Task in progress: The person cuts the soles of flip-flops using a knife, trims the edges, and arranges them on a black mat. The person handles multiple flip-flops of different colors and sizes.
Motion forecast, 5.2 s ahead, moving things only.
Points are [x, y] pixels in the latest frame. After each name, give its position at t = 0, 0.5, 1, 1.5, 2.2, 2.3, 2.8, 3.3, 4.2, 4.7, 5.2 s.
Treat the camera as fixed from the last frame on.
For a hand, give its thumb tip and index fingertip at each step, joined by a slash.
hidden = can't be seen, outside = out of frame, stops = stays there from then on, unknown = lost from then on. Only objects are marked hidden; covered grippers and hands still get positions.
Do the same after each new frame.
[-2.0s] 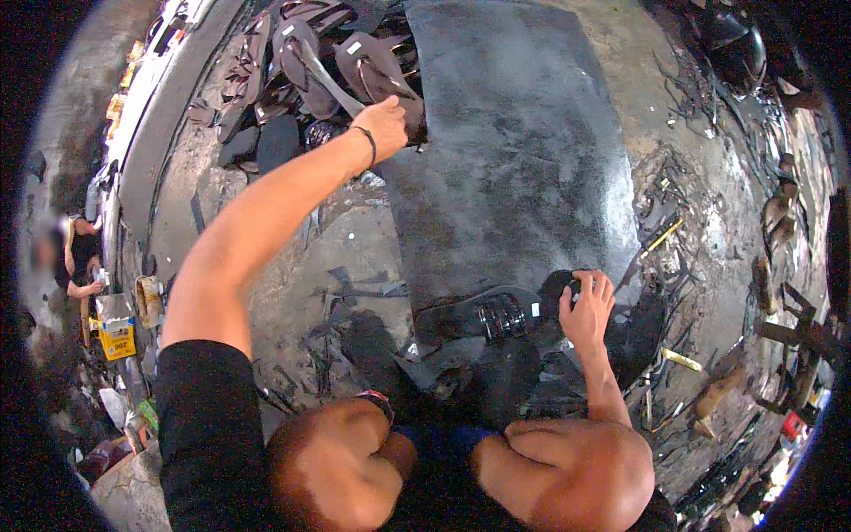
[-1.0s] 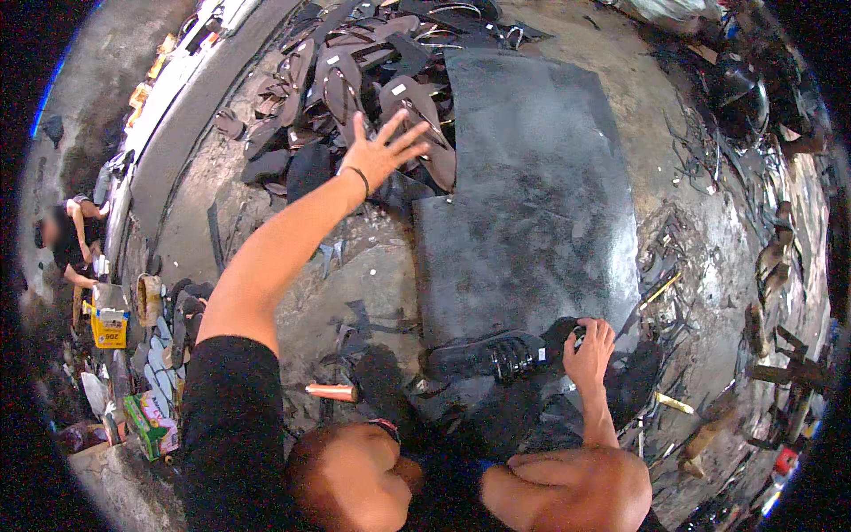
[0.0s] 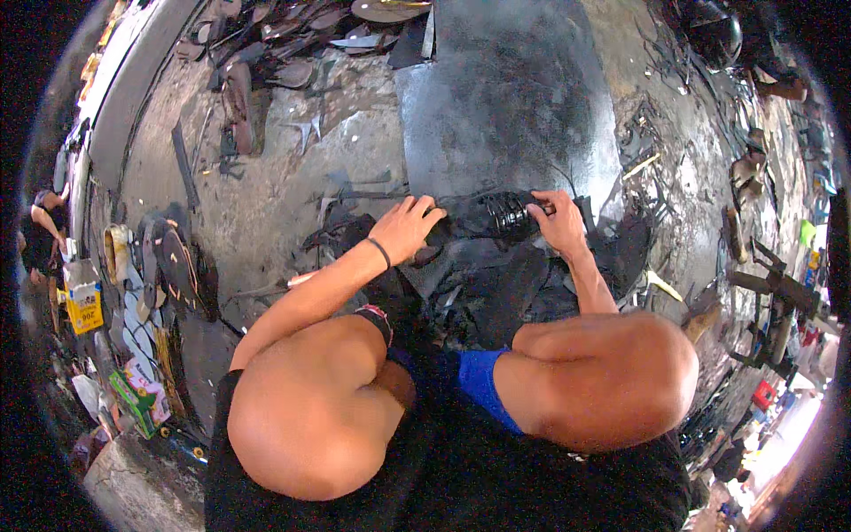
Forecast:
black multi-strap sandal: [492, 215] [468, 238] stops
pink flip-flop: hidden hidden [216, 247] [431, 87] [468, 196] [472, 196] [493, 190] [514, 185] [448, 189] [464, 170] [464, 170]
pink flip-flop: hidden hidden hidden hidden hidden hidden hidden hidden [240, 205] [267, 183] [319, 158]
pink flip-flop: hidden hidden hidden hidden hidden hidden hidden [193, 250] [292, 229] [308, 210] [349, 223]
left hand: [425, 251]/[443, 218] [364, 239]/[354, 210] [226, 269]/[200, 272] [378, 139]/[382, 91] [419, 211]/[402, 201] [419, 211]/[400, 201] [360, 191]/[341, 190] [229, 278]/[214, 271] [258, 252]/[257, 243] [303, 243]/[279, 212] [324, 264]/[316, 213]
right hand: [531, 211]/[537, 199] [489, 194]/[492, 188] [621, 207]/[625, 196] [528, 101]/[507, 96] [517, 179]/[540, 159] [514, 173]/[541, 147] [533, 160]/[538, 138] [622, 229]/[623, 223] [471, 182]/[467, 151] [404, 197]/[396, 161] [389, 177]/[346, 161]

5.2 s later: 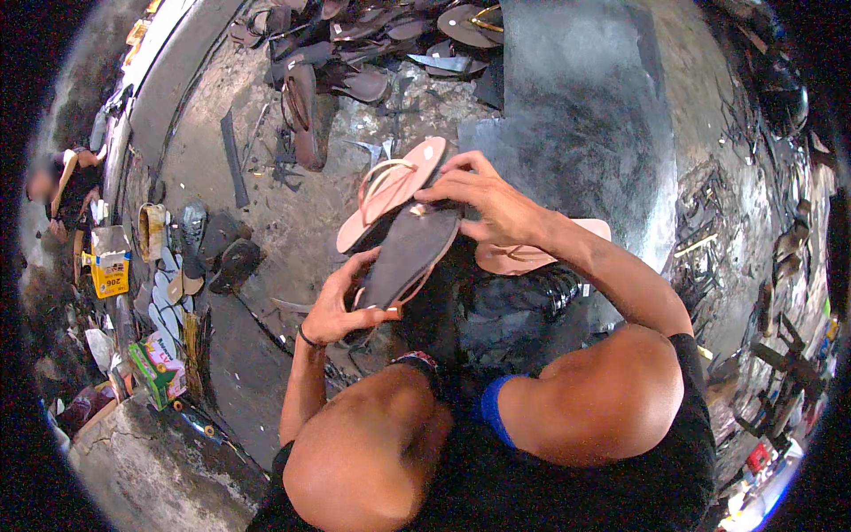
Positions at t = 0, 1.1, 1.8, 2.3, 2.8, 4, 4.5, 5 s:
pink flip-flop: [391, 194] [447, 177] [453, 184] [449, 190] [435, 180] [542, 189] [539, 194] [550, 194]
pink flip-flop: [410, 255] [404, 242] [412, 264] [423, 273] [409, 260] [360, 147] [360, 147] [356, 142]
left hand: [388, 315]/[380, 250] [405, 185]/[403, 171] [405, 190]/[407, 180] [414, 206]/[416, 178] [463, 141]/[449, 134] [481, 198]/[471, 209] [481, 211]/[461, 218] [348, 167]/[325, 159]
right hand: [464, 225]/[422, 204] [479, 245]/[437, 224] [498, 261]/[457, 245] [497, 264]/[460, 252] [474, 255]/[442, 236] [592, 188]/[596, 176] [584, 193]/[603, 181] [447, 181]/[418, 161]

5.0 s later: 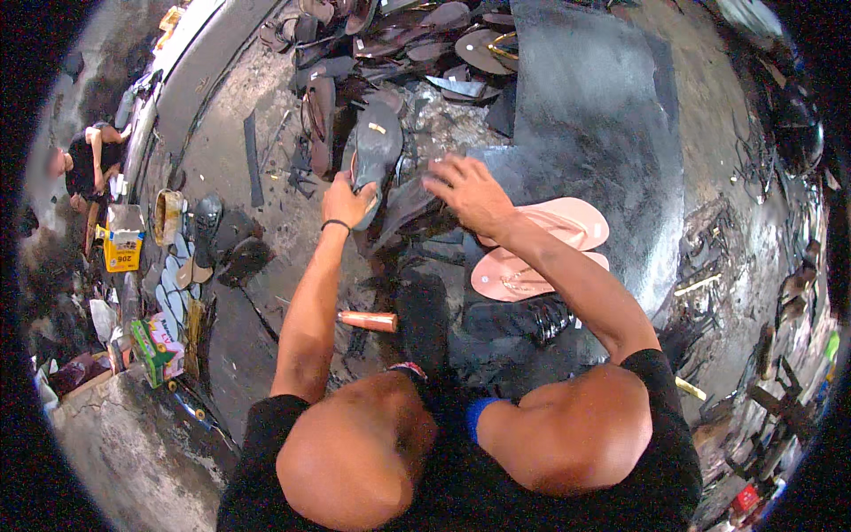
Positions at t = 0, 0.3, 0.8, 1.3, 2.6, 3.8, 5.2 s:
black rubber mat: [585, 153] [585, 153] [585, 153] [585, 153] [622, 169] [564, 138] [575, 124]
black multi-strap sandal: [523, 319] [523, 319] [523, 319] [523, 319] [523, 319] [470, 235] [477, 243]
pink flip-flop: [374, 157] [297, 159] [315, 189] [315, 189] [315, 189] [315, 189] [590, 205]
brown flip-flop: [412, 213] [417, 249] [424, 193] [543, 177] [502, 102] stops
left hand: [364, 180]/[343, 170] [319, 171]/[312, 180] [416, 221]/[412, 180] [487, 185]/[471, 167] [482, 194]/[474, 189] [451, 261]/[444, 215] [572, 143]/[562, 116]
right hand: [455, 205]/[429, 183] [471, 261]/[449, 239] [478, 232]/[487, 187] [593, 169]/[596, 155] [609, 317]/[637, 305] [584, 286]/[579, 272] [601, 272]/[602, 260]

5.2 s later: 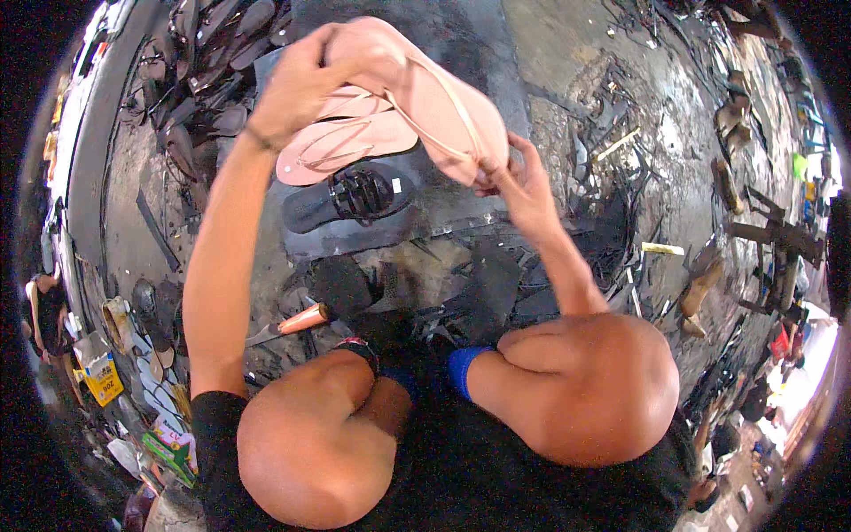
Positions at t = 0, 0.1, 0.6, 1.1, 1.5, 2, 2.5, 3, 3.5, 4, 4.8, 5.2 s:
pink flip-flop: [432, 104] [442, 129] [446, 136] stops
brown flip-flop: hidden hidden hidden hidden [155, 317] [153, 265] [308, 141] [353, 118] [397, 94] [403, 81] [487, 127] [480, 115]
left hand: [367, 55]/[359, 39] [414, 72]/[402, 54] [430, 84]/[422, 70] [410, 113]/[402, 95] [201, 293]/[174, 283] [153, 226]/[162, 221] [247, 113]/[243, 84] [313, 115]/[276, 57] [295, 125]/[255, 83] [309, 68]/[294, 33] [471, 85]/[460, 67] [466, 86]/[463, 61]
right hand: [482, 161]/[482, 151] [469, 184]/[481, 173] [462, 192]/[482, 179] [478, 185]/[503, 161] [502, 172]/[522, 145] [346, 270]/[302, 215] [386, 244]/[358, 192] [406, 203]/[400, 171] [445, 191]/[449, 182] [600, 159]/[601, 154] [502, 179]/[512, 169] [501, 126]/[543, 94]

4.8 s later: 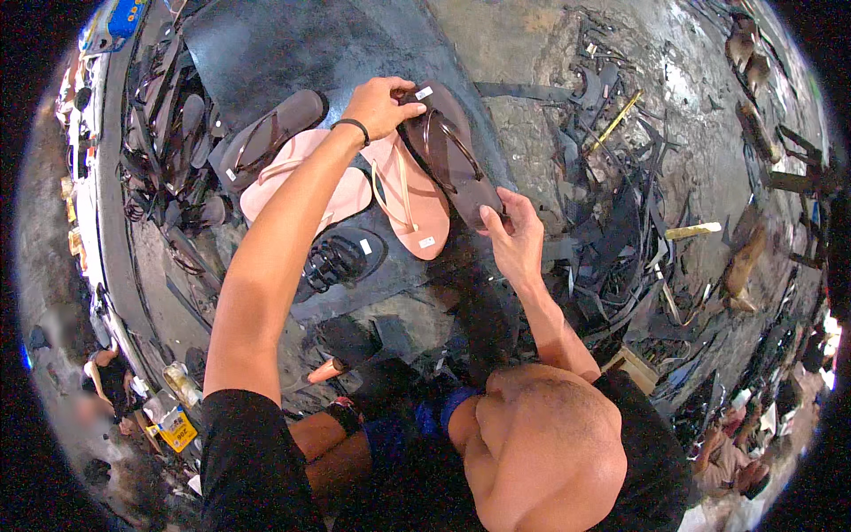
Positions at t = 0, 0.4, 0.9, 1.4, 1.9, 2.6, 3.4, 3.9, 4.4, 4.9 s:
black rubber mat: [332, 86] [332, 86] [330, 108] [360, 67] [444, 157] [413, 173] stops
brown flip-flop: [451, 156] [442, 142] [550, 50] stops
brown flip-flop: hidden hidden [216, 376] [216, 376] [216, 376] [220, 369] [143, 308] [407, 212] [445, 194] [452, 199]
left hand: [422, 110]/[409, 90] [420, 110]/[408, 82] [264, 229]/[248, 238] [357, 225]/[357, 250] [486, 310]/[482, 298] [258, 360]/[237, 349] [130, 391]/[119, 375] [413, 278]/[402, 259] [451, 253]/[436, 250] [466, 248]/[433, 254]
right hand: [484, 210]/[496, 191] [452, 165]/[486, 112] [484, 146]/[512, 124] outside outside [565, 130]/[544, 104] [176, 279]/[183, 214] [376, 120]/[380, 98] [415, 138]/[414, 114] [409, 118]/[404, 83]

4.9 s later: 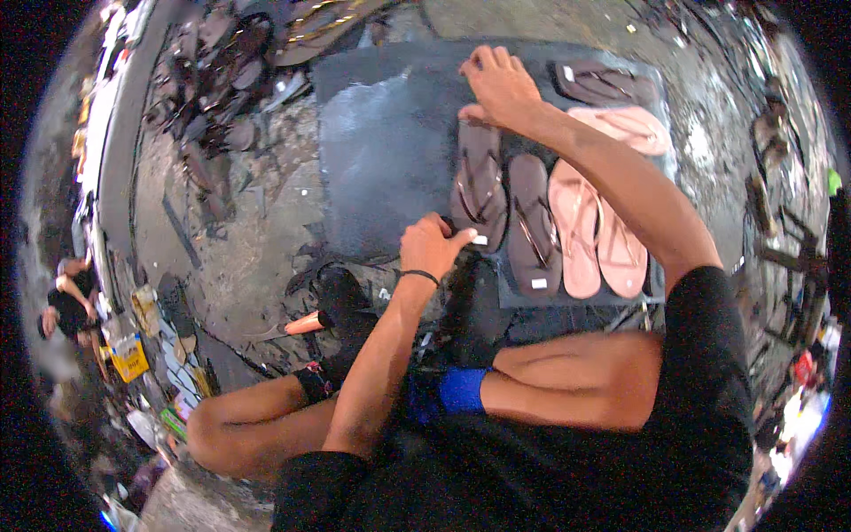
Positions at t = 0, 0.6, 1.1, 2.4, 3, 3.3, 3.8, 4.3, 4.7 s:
black multi-strap sandal: [175, 306] [175, 306] [183, 299] [415, 179] [353, 195] [390, 161] [427, 173] [433, 168] [440, 189]
left hand: [477, 233]/[442, 233] [304, 219]/[293, 220] [196, 310]/[179, 311] [409, 239]/[399, 234] [289, 139]/[279, 120] [389, 227]/[381, 217] [419, 234]/[402, 230] [423, 232]/[397, 216] [429, 243]/[415, 213]
right hand: [461, 101]/[466, 68] [443, 107]/[437, 75] [557, 99]/[555, 70] [415, 121]/[419, 96] [311, 161]/[309, 132] [376, 108]/[378, 95] [421, 127]/[419, 102] [420, 122]/[418, 68] [371, 116]/[377, 60]

